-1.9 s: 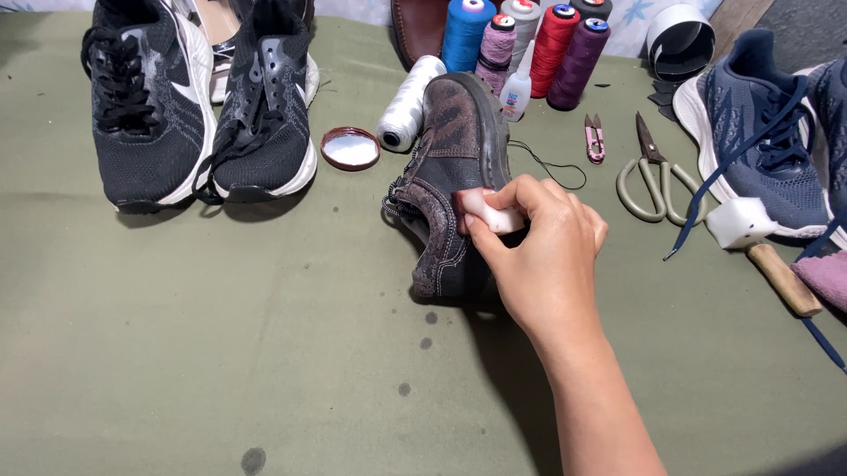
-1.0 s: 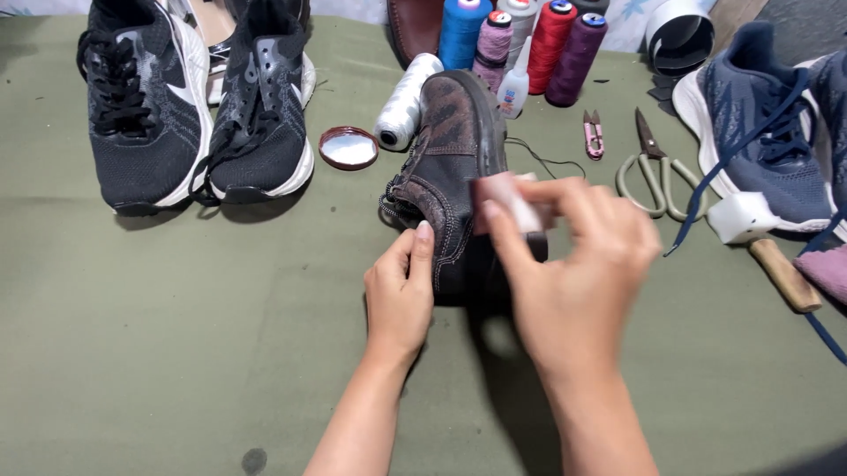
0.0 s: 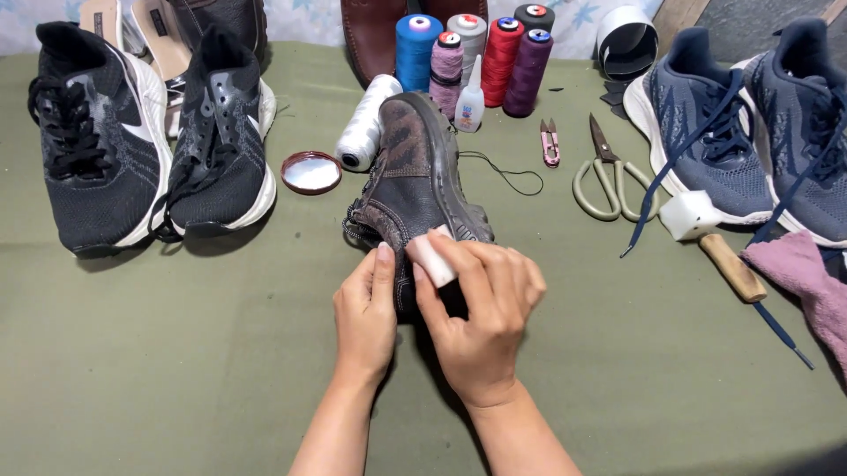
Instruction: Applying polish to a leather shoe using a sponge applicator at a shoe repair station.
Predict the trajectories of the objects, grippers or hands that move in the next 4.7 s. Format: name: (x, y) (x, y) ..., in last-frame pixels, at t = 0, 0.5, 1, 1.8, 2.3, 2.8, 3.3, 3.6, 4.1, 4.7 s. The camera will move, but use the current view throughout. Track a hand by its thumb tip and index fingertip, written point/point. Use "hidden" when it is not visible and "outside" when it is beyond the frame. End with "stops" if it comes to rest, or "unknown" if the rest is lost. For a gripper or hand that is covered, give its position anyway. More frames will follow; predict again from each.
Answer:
white polish-stained sponge: (431, 257) (434, 259) (426, 255) (436, 247) (430, 210) (431, 215) (433, 224) (441, 225) (421, 221) (422, 216)
right hand: (428, 261)/(439, 239) (425, 259)/(434, 240) (422, 256)/(421, 240) (426, 267)/(434, 232) (428, 222)/(445, 229) (434, 226)/(444, 234) (433, 242)/(443, 240) (439, 230)/(457, 231) (426, 222)/(436, 243) (425, 216)/(434, 233)

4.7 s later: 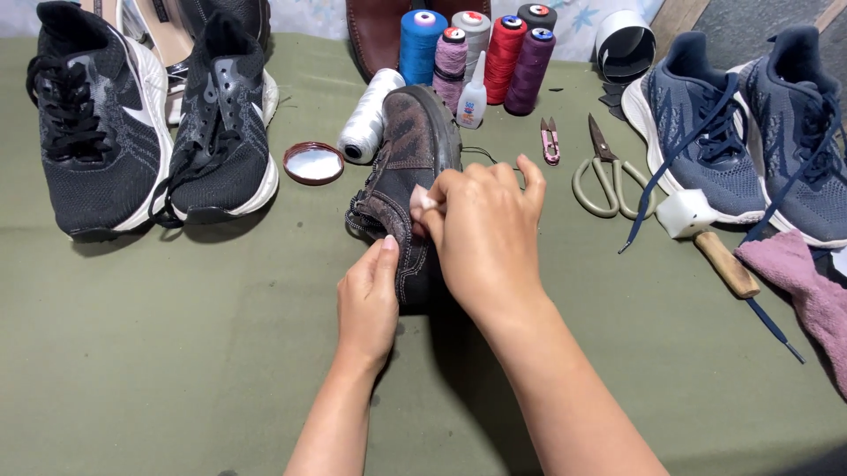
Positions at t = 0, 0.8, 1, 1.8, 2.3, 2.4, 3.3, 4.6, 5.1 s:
white polish-stained sponge: (423, 206) (425, 206) (424, 190) (420, 198) (419, 217) (421, 220) (408, 221) (392, 224) (397, 220)
left hand: (388, 241)/(389, 280) (388, 244)/(406, 277) (390, 244)/(407, 277) (390, 241)/(387, 281) (390, 243)/(388, 282) (389, 242)/(385, 283) (389, 244)/(402, 276) (386, 245)/(411, 251) (389, 244)/(409, 271)
right hand: (426, 206)/(435, 224) (420, 211)/(439, 222) (423, 183)/(439, 189) (417, 191)/(431, 200) (414, 209)/(433, 231) (418, 220)/(440, 240) (403, 249)/(405, 208) (388, 237)/(387, 214) (395, 234)/(396, 222)

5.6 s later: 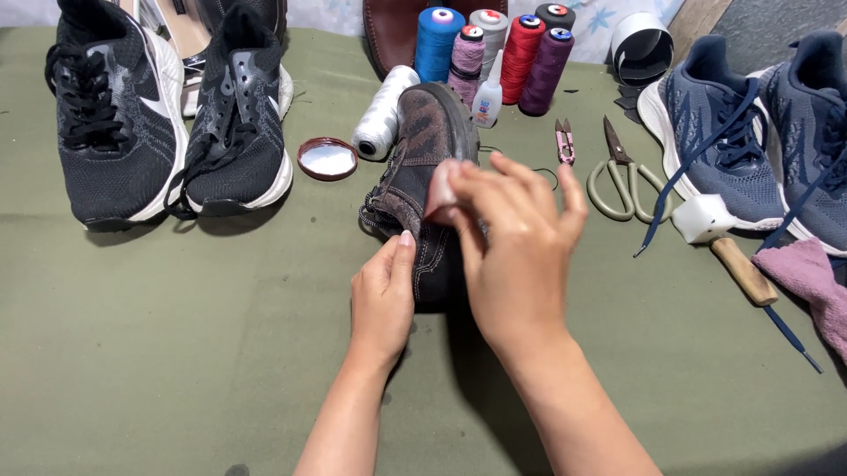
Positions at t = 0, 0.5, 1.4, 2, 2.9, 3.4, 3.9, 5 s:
white polish-stained sponge: (446, 192) (427, 215) (419, 208) (434, 204) (416, 217) (412, 217) (412, 215) (411, 206)
left hand: (406, 238)/(401, 279) (404, 240)/(415, 272) (407, 239)/(416, 284) (408, 239)/(411, 279) (395, 238)/(411, 270) (393, 237)/(423, 255) (392, 236)/(423, 258) (392, 235)/(414, 272)
right hand: (450, 210)/(445, 188) (433, 229)/(426, 221) (420, 221)/(422, 216) (439, 221)/(435, 205) (418, 217)/(421, 224) (413, 219)/(421, 240) (412, 212)/(420, 227) (418, 202)/(421, 218)

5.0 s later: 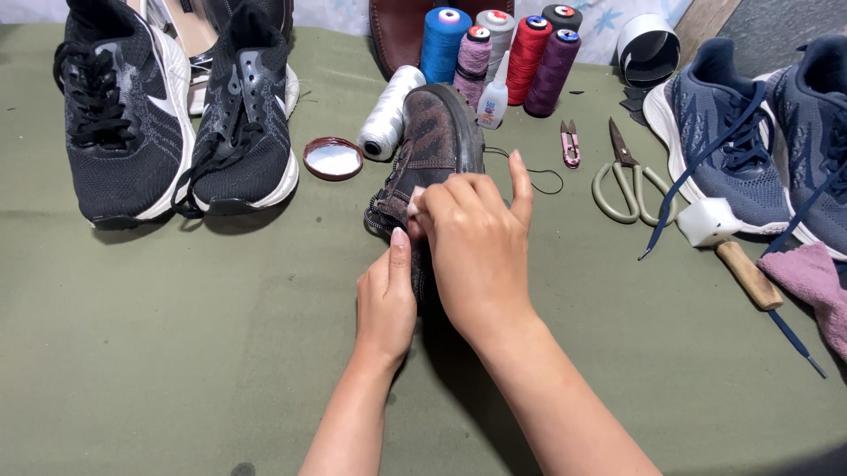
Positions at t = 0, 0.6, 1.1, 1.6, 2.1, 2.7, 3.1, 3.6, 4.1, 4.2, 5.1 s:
dark brown leather shoe: (429, 182) (432, 195) (429, 182) (429, 192) (430, 197) (429, 186) (432, 192) (415, 186) (416, 192) (411, 196) (419, 197)
white polish-stained sponge: (417, 208) (424, 231) (415, 212) (417, 221) (422, 228) (416, 214) (428, 222) (442, 197) (397, 176) (397, 150) (402, 156)
left hand: (397, 236)/(419, 273) (395, 237)/(424, 272) (394, 236)/(419, 276) (393, 236)/(426, 262) (391, 236)/(427, 267) (389, 235)/(418, 281) (386, 235)/(423, 250) (384, 235)/(428, 247) (388, 233)/(418, 264) (398, 238)/(418, 261) (410, 244)/(430, 269)
right hand: (424, 203)/(427, 219) (428, 231)/(437, 258) (422, 206)/(427, 224) (418, 216)/(433, 241) (420, 229)/(432, 250) (422, 209)/(431, 232) (434, 241)/(433, 234) (424, 218)/(441, 206) (402, 185)/(414, 186) (396, 188)/(405, 175) (397, 174)/(388, 140)

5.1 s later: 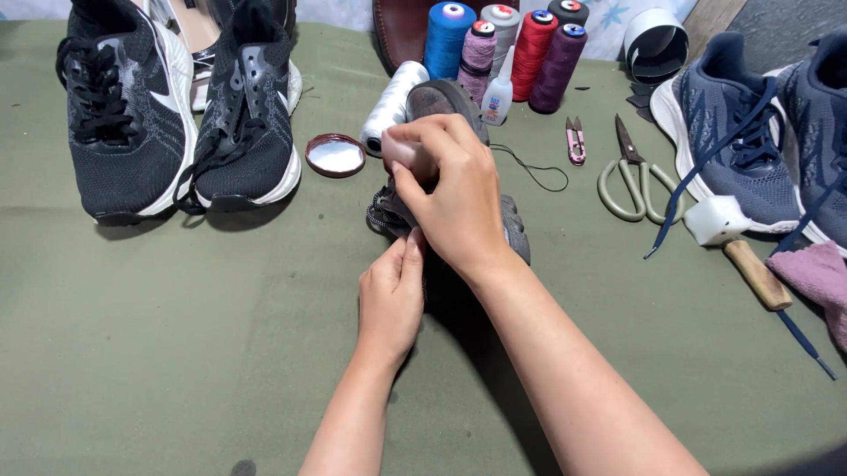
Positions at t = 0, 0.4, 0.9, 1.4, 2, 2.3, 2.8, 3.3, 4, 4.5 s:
dark brown leather shoe: (421, 193) (428, 193) (428, 196) (425, 194) (432, 183) (432, 188) (439, 194) stops
white polish-stained sponge: (404, 152) (394, 167) (405, 174) (428, 159) (426, 213) (438, 225) (435, 264) (427, 286) (433, 308) (439, 311)
left hand: (411, 241)/(432, 267) (407, 243)/(429, 252) (409, 242)/(426, 238) (405, 240)/(429, 248) (408, 236)/(430, 234) (404, 237)/(428, 237) (384, 236)/(408, 281) (381, 236)/(419, 246) (382, 233)/(428, 261) (388, 233)/(422, 252)
right hand: (399, 170)/(390, 135) (392, 191)/(386, 159) (398, 192)/(402, 172) (417, 180)/(426, 154) (410, 213)/(426, 209) (421, 232)/(438, 234) (432, 270)/(437, 270) (432, 299)/(438, 308) (450, 328)/(448, 333) (465, 332)/(461, 340)

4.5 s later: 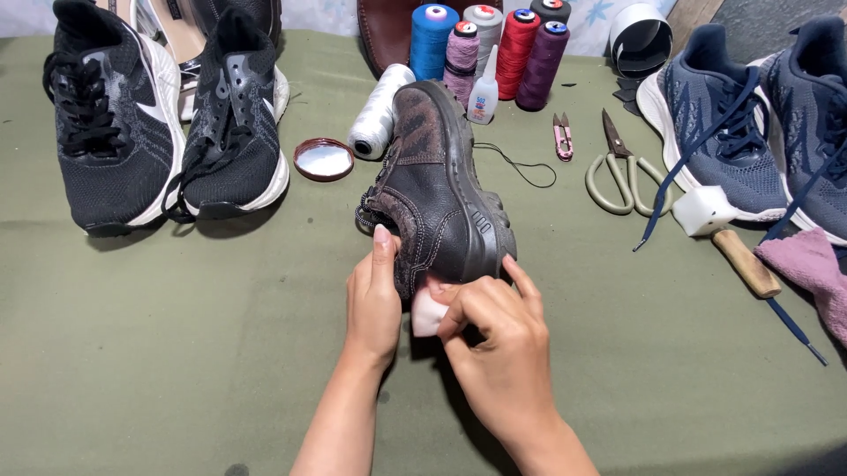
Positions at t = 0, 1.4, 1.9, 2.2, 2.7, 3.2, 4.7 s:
dark brown leather shoe: (430, 190) (449, 195) (466, 201) (475, 184) (440, 238) (461, 238) (448, 220)
white polish-stained sponge: (431, 308) (552, 199) (559, 200) (601, 190) (653, 188) (633, 177) (526, 188)
left hand: (379, 233)/(416, 252) (389, 210)/(418, 244) (471, 180)/(434, 197) (430, 228)/(415, 218) (404, 330)/(403, 345) (479, 294)/(459, 289) outside
right hand: (459, 329)/(453, 336) (575, 194)/(586, 189) (583, 198)/(585, 195) (608, 197)/(639, 187) (663, 200)/(686, 189) (652, 189)/(654, 170) (520, 212)/(563, 185)

